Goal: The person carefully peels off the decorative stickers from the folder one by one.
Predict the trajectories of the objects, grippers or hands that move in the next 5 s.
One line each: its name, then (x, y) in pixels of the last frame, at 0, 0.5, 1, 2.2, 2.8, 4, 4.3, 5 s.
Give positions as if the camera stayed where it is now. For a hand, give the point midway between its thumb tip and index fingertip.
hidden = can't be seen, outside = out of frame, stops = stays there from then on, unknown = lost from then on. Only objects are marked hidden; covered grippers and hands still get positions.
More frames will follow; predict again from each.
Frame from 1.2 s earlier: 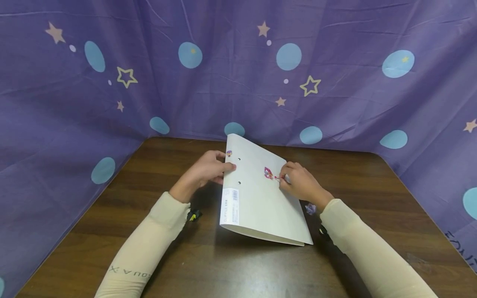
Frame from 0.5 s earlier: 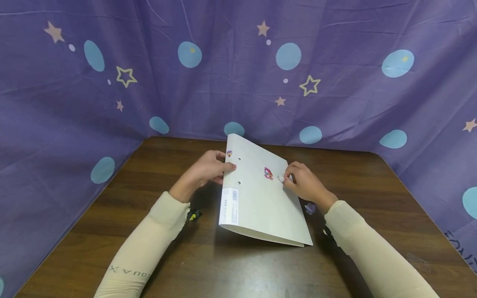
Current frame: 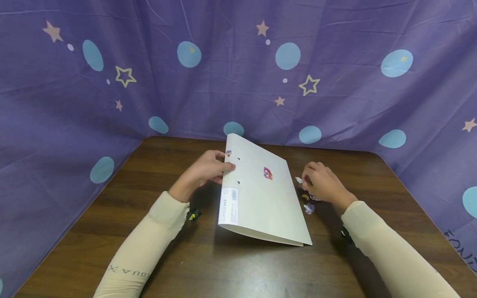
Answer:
right hand: (300, 182) (310, 181) (307, 184) (282, 177) (269, 179) stops

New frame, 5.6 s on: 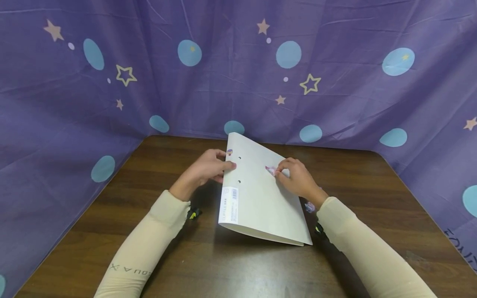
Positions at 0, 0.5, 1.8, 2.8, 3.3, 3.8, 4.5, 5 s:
pink and red cartoon sticker: (271, 171) (280, 170) (308, 182) stops
right hand: (271, 174) (277, 172) (307, 182) (304, 191) (294, 184) (276, 181) (261, 187) (260, 183)

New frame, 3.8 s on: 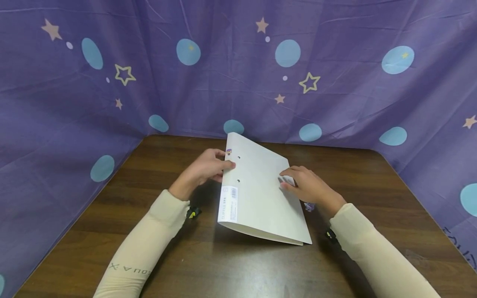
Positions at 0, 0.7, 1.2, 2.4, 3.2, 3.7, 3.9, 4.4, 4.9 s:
white folder: (260, 192) (258, 190) (258, 185) stops
small purple and pink sticker: (229, 151) (229, 151) (229, 151) (229, 151) (237, 130) (239, 131) stops
left hand: (227, 162) (227, 160) (231, 158) (237, 150) stops
right hand: (275, 180) (261, 186) (259, 182) (251, 152) (236, 132) (235, 131) (235, 131) (234, 132) (236, 128)

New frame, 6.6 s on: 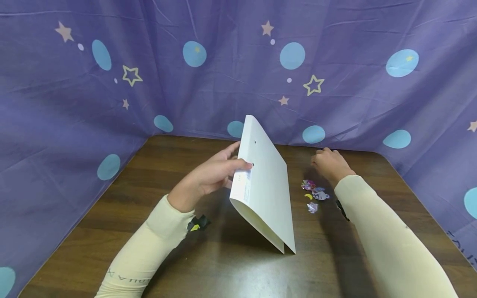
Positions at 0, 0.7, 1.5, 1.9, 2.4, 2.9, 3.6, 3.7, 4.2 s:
white folder: (263, 182) (264, 182) (264, 182) (263, 183) (263, 183) (263, 183) (259, 176) (257, 174) (255, 163)
left hand: (244, 153) (244, 153) (244, 153) (243, 153) (243, 153) (244, 153) (245, 148) (244, 146) (246, 139)
right hand: (307, 166) (308, 180) (306, 178) (296, 177) (280, 177) (268, 174) (261, 169) (259, 167) (254, 155)

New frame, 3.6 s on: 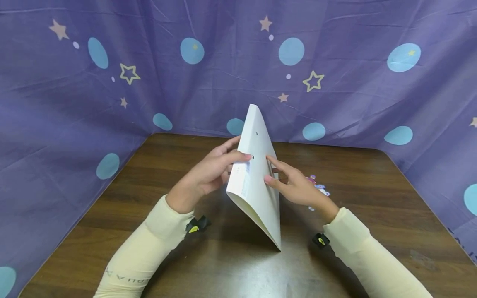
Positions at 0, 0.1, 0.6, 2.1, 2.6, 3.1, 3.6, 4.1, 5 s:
white folder: (258, 175) (256, 172) (253, 162) (254, 183) (253, 188) (253, 195) stops
left hand: (243, 146) (242, 144) (244, 137) (264, 167) (266, 187) (265, 210) (256, 223) stops
right hand: (260, 167) (257, 165) (252, 153) (272, 162) (277, 169) (279, 185) (279, 195) stops

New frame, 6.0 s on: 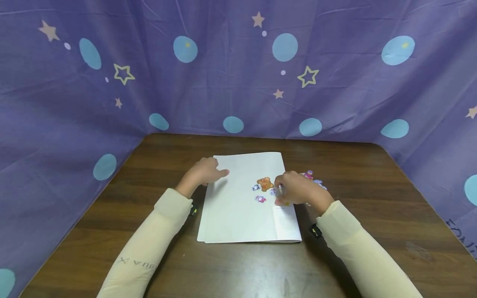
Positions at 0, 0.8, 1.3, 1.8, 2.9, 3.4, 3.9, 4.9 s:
left hand: (217, 168) (208, 165) (209, 168) (211, 166) stops
right hand: (270, 196) (270, 196) (271, 196) (269, 194) (263, 190) (258, 196) stops

